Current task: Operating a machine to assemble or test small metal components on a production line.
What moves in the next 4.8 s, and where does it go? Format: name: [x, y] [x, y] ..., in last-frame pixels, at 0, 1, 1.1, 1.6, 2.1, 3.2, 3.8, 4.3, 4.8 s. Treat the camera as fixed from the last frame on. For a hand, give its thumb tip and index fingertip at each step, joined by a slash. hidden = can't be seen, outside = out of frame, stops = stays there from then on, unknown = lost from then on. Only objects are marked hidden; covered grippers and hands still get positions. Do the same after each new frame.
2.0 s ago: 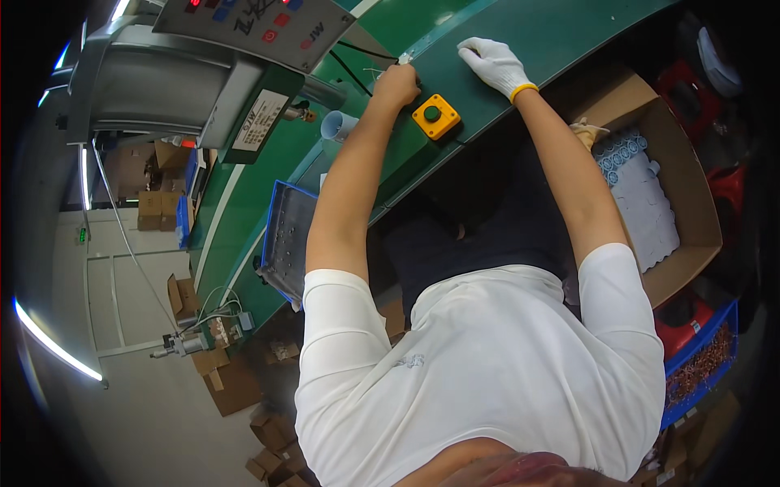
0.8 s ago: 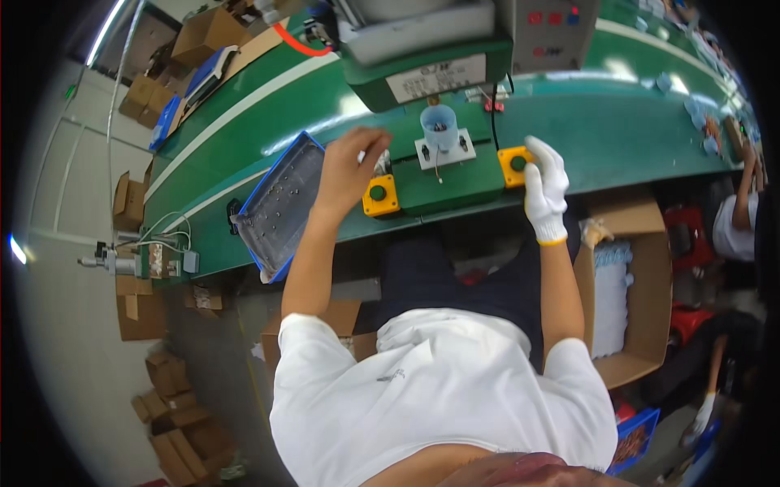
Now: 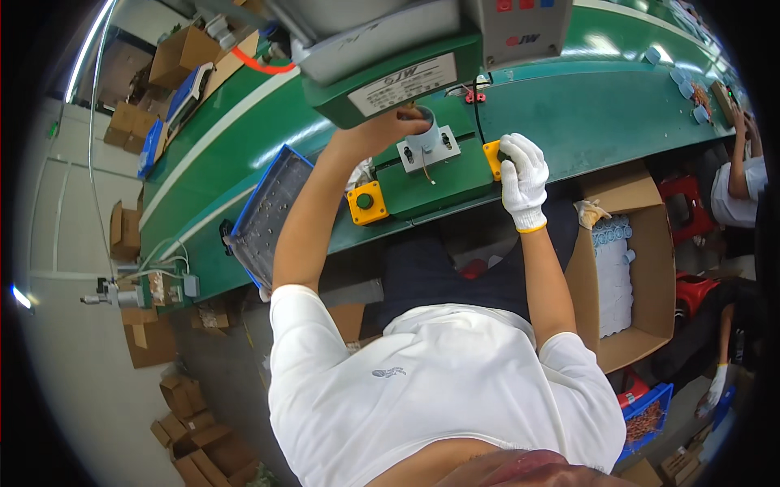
light blue plastic cup housing: [422, 131] [422, 131] [422, 131] [422, 131] [425, 122] hidden [528, 54] stops
left hand: [428, 122]/[424, 112] [324, 191]/[318, 180] [328, 188]/[324, 181] [334, 191]/[331, 187] [341, 184]/[339, 181] [329, 197]/[326, 195] [302, 192]/[294, 178] [295, 188]/[290, 179] [295, 190]/[290, 179]
right hand: [505, 160]/[505, 146] [511, 165]/[516, 146] [510, 164]/[518, 146] [509, 166]/[516, 149] [425, 140]/[461, 95] [470, 55]/[485, 43] [654, 196]/[653, 190] [527, 332]/[521, 339] [556, 304]/[549, 310]

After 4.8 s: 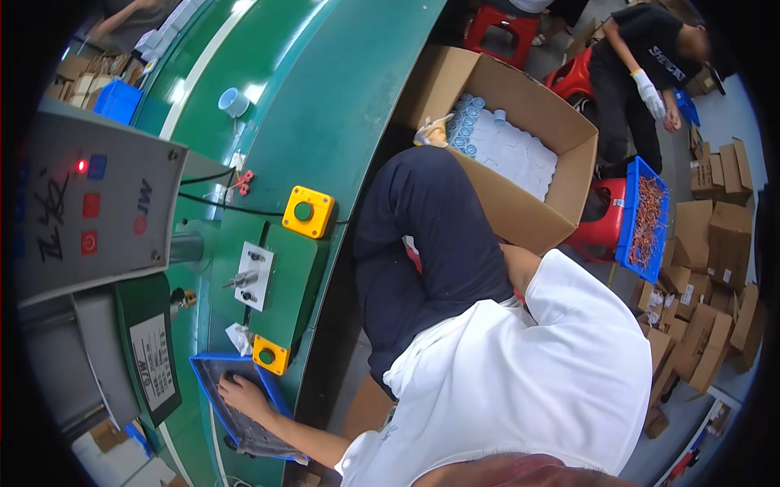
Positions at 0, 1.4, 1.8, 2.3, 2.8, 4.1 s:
light blue plastic cup housing: hidden [499, 50] [488, 62] [332, 193] [237, 281] [225, 280]
left hand: [233, 378]/[223, 375] [238, 366]/[236, 366] [240, 371]/[239, 372] [260, 394]/[250, 391] [263, 400]/[254, 393] [260, 345]/[253, 338]
right hand: [484, 218]/[484, 226] [460, 59]/[455, 66] [490, 56]/[491, 60] [341, 199]/[325, 145] [245, 304]/[210, 264] [239, 304]/[215, 250]

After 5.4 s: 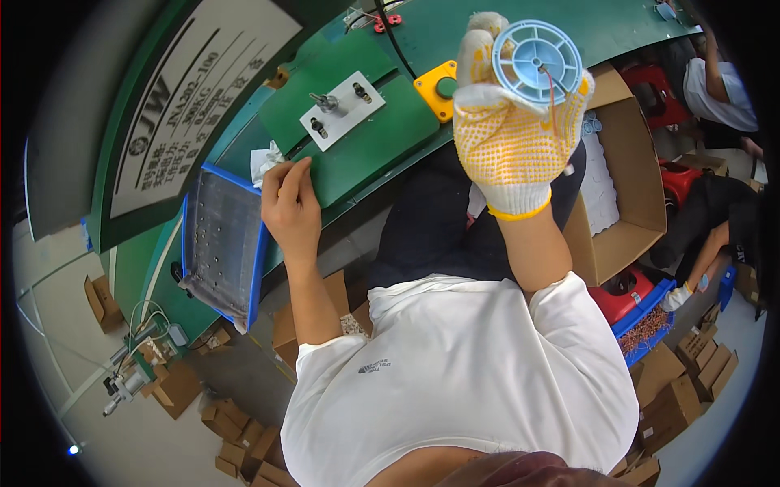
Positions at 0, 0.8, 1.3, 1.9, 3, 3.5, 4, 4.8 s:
light blue plastic cup housing: [536, 63] [330, 102] [321, 109] [317, 98] stops
left hand: [305, 168]/[305, 159] [303, 170]/[301, 164] [305, 173]/[297, 167] [288, 205]/[286, 199] [278, 157]/[274, 152] [283, 110]/[274, 105] [324, 88]/[311, 79] [291, 124]/[287, 111]
right hand: [592, 82]/[511, 27] [319, 130]/[331, 58] [317, 127]/[308, 66] [426, 77]/[432, 72] [443, 78]/[432, 62] [458, 70]/[447, 52] [459, 70]/[449, 52] [460, 96]/[453, 79]

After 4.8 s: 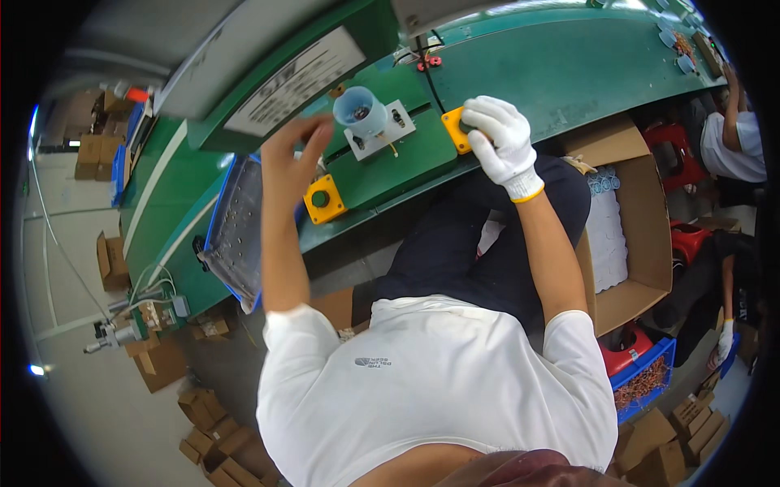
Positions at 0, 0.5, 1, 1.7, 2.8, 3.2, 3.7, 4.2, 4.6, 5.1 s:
white work glove with yellow dots: hidden hidden hidden hidden hidden hidden hidden [449, 272] [430, 301] [474, 264]
left hand: [334, 133]/[332, 122] [331, 196]/[320, 196] [330, 194]/[318, 181] [359, 188]/[349, 181] [355, 196]/[348, 185] [338, 195]/[338, 188] [330, 193]/[332, 187] [404, 252]/[426, 230] [316, 268]/[353, 261] [343, 290]/[353, 252]
right hand: [475, 131]/[471, 116] [453, 130]/[466, 123] [499, 109]/[490, 86] [529, 94]/[526, 80] [431, 118]/[443, 70] [453, 66]/[485, 35] [478, 5]/[492, 4] [455, 258]/[415, 240] [461, 308]/[433, 296] [483, 257]/[494, 239]

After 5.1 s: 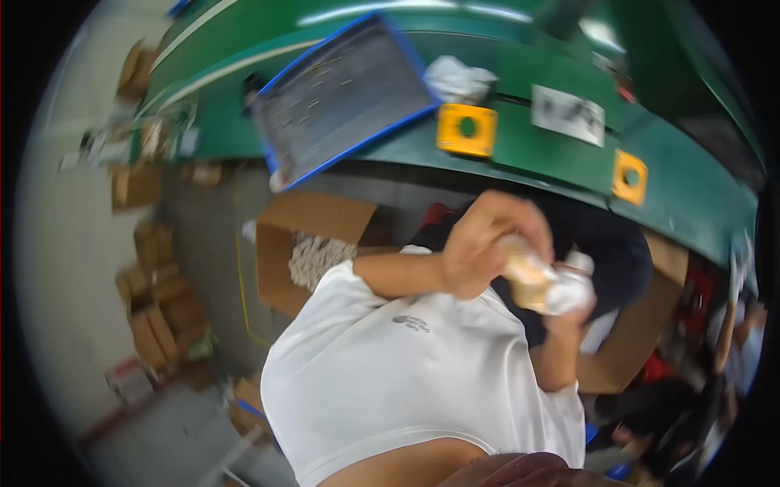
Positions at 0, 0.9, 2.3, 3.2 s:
white work glove with yellow dots: [542, 280] [671, 150] stops
white and yellow work glove: hidden [634, 252] [564, 322] [540, 330]
left hand: [491, 261]/[526, 229] [536, 233]/[535, 234] [548, 255]/[530, 260] [556, 309]/[552, 327]
right hand: [541, 274]/[555, 263] [622, 249]/[626, 251] [516, 320]/[531, 309] [528, 301]/[533, 297]

